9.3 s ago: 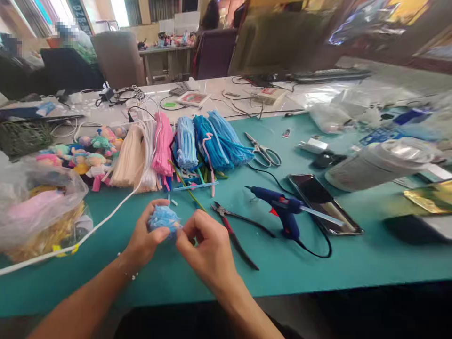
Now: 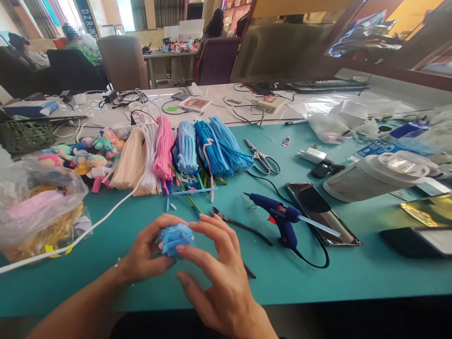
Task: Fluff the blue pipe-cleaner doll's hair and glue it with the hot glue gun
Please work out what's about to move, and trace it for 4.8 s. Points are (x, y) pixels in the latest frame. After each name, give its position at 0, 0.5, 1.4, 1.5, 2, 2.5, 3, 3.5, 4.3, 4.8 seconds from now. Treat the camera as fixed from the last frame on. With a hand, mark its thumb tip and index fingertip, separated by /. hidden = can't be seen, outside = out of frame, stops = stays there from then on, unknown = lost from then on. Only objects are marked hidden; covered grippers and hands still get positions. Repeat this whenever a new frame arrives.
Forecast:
blue-haired pipe-cleaner doll: (175, 240) (177, 250) (177, 244) (177, 244) (174, 241) (173, 239) (178, 237) (178, 241) (176, 238) (171, 238)
left hand: (175, 258)/(181, 225) (178, 271)/(186, 235) (181, 256)/(185, 231) (180, 255)/(184, 230) (176, 250)/(179, 229) (178, 250)/(180, 228) (175, 250)/(182, 224) (179, 253)/(177, 228) (177, 249)/(176, 229) (176, 249)/(173, 230)
right hand: (187, 263)/(178, 252) (183, 264)/(180, 255) (191, 248)/(190, 249) (194, 249)/(189, 251) (173, 268)/(181, 254) (191, 253)/(179, 251) (195, 243)/(186, 242) (198, 241)/(192, 247) (197, 240)/(189, 244) (188, 239)/(183, 244)

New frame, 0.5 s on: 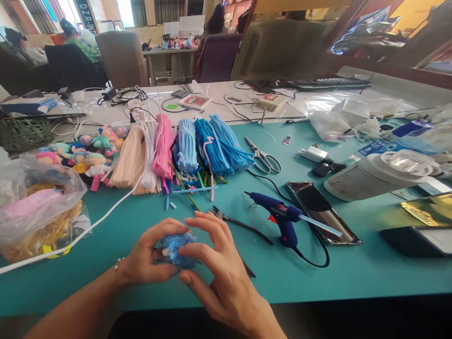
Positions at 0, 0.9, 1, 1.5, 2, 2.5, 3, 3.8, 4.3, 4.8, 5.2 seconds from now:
blue-haired pipe-cleaner doll: (177, 250) (177, 243) (177, 243) (174, 241) (173, 239) (178, 236) (178, 240) (175, 238) (171, 237) stops
left hand: (178, 270)/(186, 235) (181, 256)/(185, 231) (180, 255)/(184, 230) (176, 250)/(179, 229) (178, 249)/(180, 227) (175, 250)/(182, 223) (179, 252)/(177, 227) (177, 248)/(176, 228) (176, 248)/(173, 229) (176, 249)/(170, 230) (175, 249)/(167, 228)
right hand: (183, 264)/(180, 255) (191, 247)/(190, 248) (194, 249)/(190, 251) (173, 268)/(181, 253) (191, 253)/(179, 251) (195, 242)/(186, 242) (199, 241)/(192, 247) (197, 240)/(190, 244) (188, 239)/(183, 244) stops

